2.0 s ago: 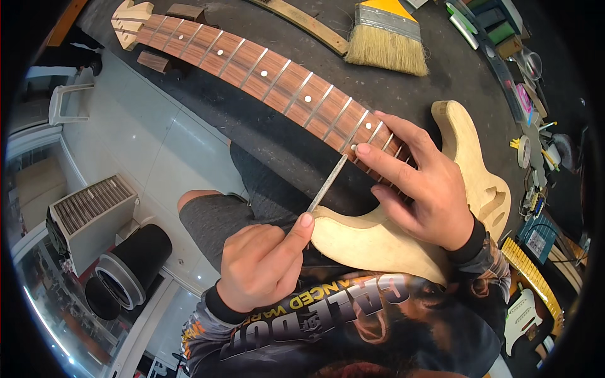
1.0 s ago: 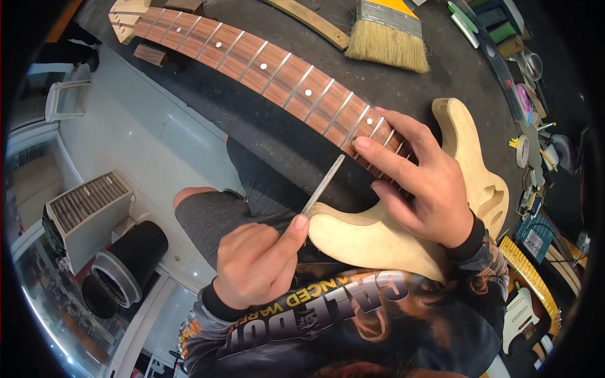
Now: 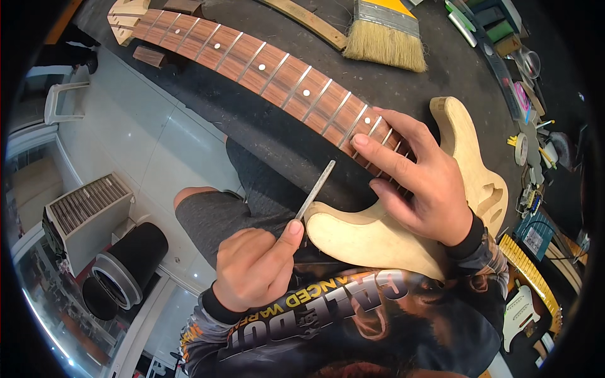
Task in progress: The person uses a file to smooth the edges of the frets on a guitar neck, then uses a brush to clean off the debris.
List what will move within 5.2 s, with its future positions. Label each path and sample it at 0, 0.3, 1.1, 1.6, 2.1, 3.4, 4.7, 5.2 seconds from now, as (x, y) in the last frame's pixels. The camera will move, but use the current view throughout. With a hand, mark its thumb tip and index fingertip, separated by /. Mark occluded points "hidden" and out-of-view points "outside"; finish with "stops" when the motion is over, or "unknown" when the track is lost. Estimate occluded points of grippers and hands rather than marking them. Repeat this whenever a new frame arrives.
thin metal file with yellow-black handle: (314, 193) (334, 159) (331, 164) (316, 192) (328, 174) (332, 159) (355, 128) (340, 145)
left hand: (280, 237)/(300, 216) (296, 208)/(319, 182) (294, 222)/(314, 190) (280, 236)/(303, 212) (290, 223)/(313, 198) (294, 219)/(321, 179) (318, 193)/(346, 149) (302, 207)/(329, 163)
right hand: (379, 179)/(354, 138) (385, 182)/(354, 140) (385, 182)/(355, 140) (387, 183)/(357, 138) (380, 180)/(357, 136) (376, 181)/(357, 129) (378, 184)/(363, 128) (378, 188)/(358, 130)

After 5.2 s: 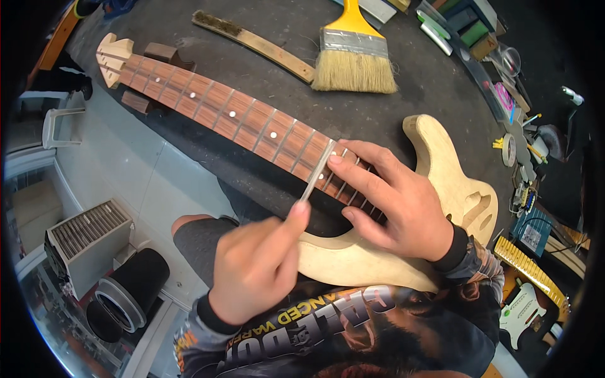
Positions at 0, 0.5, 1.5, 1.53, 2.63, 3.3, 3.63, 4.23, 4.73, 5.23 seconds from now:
thin metal file with yellow-black handle: (317, 174) (336, 148) (333, 152) (323, 169) (299, 205) (324, 172) (328, 170) (339, 147) (304, 203) (328, 165)
left hand: (286, 233)/(306, 193) (304, 209)/(327, 172) (304, 213)/(325, 176) (296, 225)/(316, 188) (273, 246)/(289, 230) (290, 230)/(312, 194) (290, 226)/(313, 194) (300, 204)/(325, 177) (276, 244)/(293, 228) (293, 219)/(315, 186)

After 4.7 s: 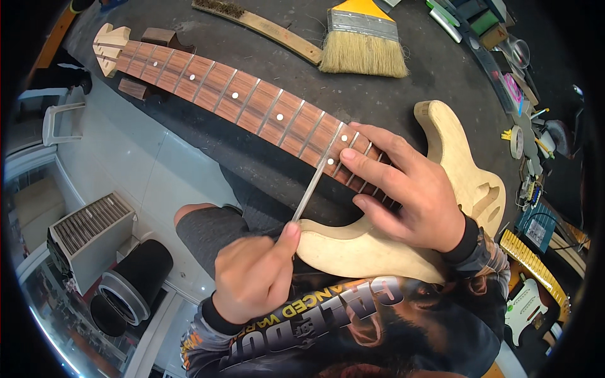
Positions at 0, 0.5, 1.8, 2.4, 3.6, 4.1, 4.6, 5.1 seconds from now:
thin metal file with yellow-black handle: (309, 192) (334, 151) (206, 189) (202, 189) (173, 158) (164, 196) (165, 201) (154, 208)
wide paintbrush with yellow handle: (363, 26) (363, 26) (363, 26) (354, 108) (182, 12) hidden (150, 261) (150, 261)
wooden-handled wire brush: (259, 25) (259, 25) (259, 25) (259, 25) (259, 25) (259, 25) (237, 14) (117, 202)
left hand: (280, 235)/(298, 218) (298, 208)/(321, 174) (215, 231)/(209, 218) (200, 195)/(201, 189) (167, 178)/(176, 166) (165, 211)/(169, 195) (166, 223)/(171, 207) (157, 231)/(161, 218)
right hand: (364, 194)/(344, 150) (365, 193)/(346, 148) (378, 77)/(386, 40) (394, 92)/(359, 39) outside outside (283, 13)/outside (160, 151)/(171, 136)

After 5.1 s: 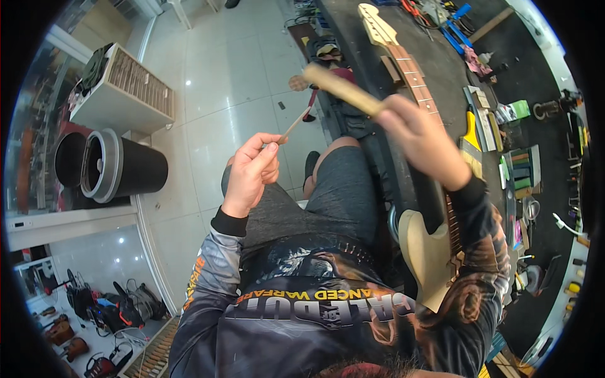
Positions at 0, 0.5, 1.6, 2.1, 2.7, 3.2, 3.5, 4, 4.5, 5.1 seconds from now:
thin metal file with yellow-black handle: (292, 127) (293, 132) (294, 132) (289, 129) (276, 113) (294, 124) (291, 132) (302, 144) (290, 135) (288, 137)
wooden-handled wire brush: (354, 95) (329, 120) (330, 124) (320, 128) (345, 124) (351, 121) (350, 125) (332, 135) (345, 127) (334, 135)
left hand: (272, 141)/(284, 138) (274, 139)/(285, 136) (272, 137)/(281, 133) (277, 134)/(287, 129) (264, 128)/(275, 126) (278, 139)/(283, 135) (279, 145)/(276, 141) (286, 151)/(282, 156) (280, 147)/(276, 153) (283, 146)/(276, 154)
right hand: (384, 110)/(384, 110) (351, 128)/(355, 132) (353, 130)/(356, 136) (343, 137)/(347, 140) (363, 134)/(367, 138) (373, 132)/(376, 137) (374, 136)/(376, 143) (359, 143)/(363, 148) (367, 138)/(368, 145) (355, 145)/(361, 152)

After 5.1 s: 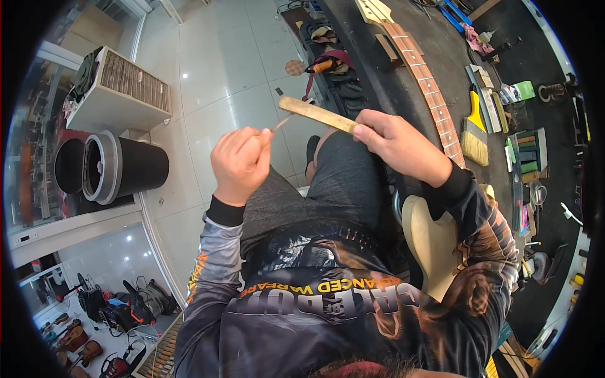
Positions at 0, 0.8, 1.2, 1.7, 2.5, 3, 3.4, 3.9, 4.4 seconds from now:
thin metal file with yellow-black handle: (281, 124) (274, 123) (266, 107) (276, 119) (266, 98) (290, 110) (310, 107) (321, 125) (319, 147)
wooden-handled wire brush: (330, 118) (331, 115) (338, 116) (315, 112) (327, 97) (331, 86) (342, 62) (416, 28) (456, 74)
left hand: (277, 133)/(270, 142) (269, 131)/(258, 143) (257, 124)/(247, 133) (274, 121)/(263, 132) (262, 111)/(250, 122) (276, 126)/(272, 126) (291, 130)/(287, 130) (299, 150)/(294, 150) (303, 153)/(303, 145)
right hand: (351, 128)/(359, 135) (354, 128)/(363, 133) (355, 130)/(363, 135) (340, 129)/(350, 136) (353, 117)/(361, 120) (354, 102)/(362, 106) (325, 123)/(355, 84) (395, 45)/(409, 38) (452, 85)/(453, 91)

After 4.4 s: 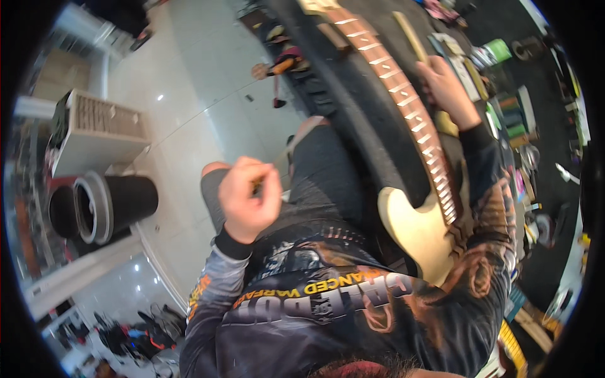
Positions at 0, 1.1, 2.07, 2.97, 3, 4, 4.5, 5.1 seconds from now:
thin metal file with yellow-black handle: (280, 158) (360, 122) (359, 132) (366, 145) (365, 146) (409, 154) (422, 159) (420, 161)
wooden-handled wire brush: (417, 46) (420, 74) stops
left hand: (266, 167)/(262, 160) (346, 126)/(362, 144) (351, 153)/(347, 141) (351, 170)/(352, 152) (350, 171)/(351, 153) (380, 175)/(393, 157) (395, 177)/(409, 168) (388, 181)/(405, 175)
right hand: (415, 59)/(418, 65) (429, 184)/(435, 154) (427, 181)/(434, 142) (440, 140)/(439, 142) (440, 140)/(440, 142) (432, 189)/(436, 172) (423, 200)/(425, 173) unknown

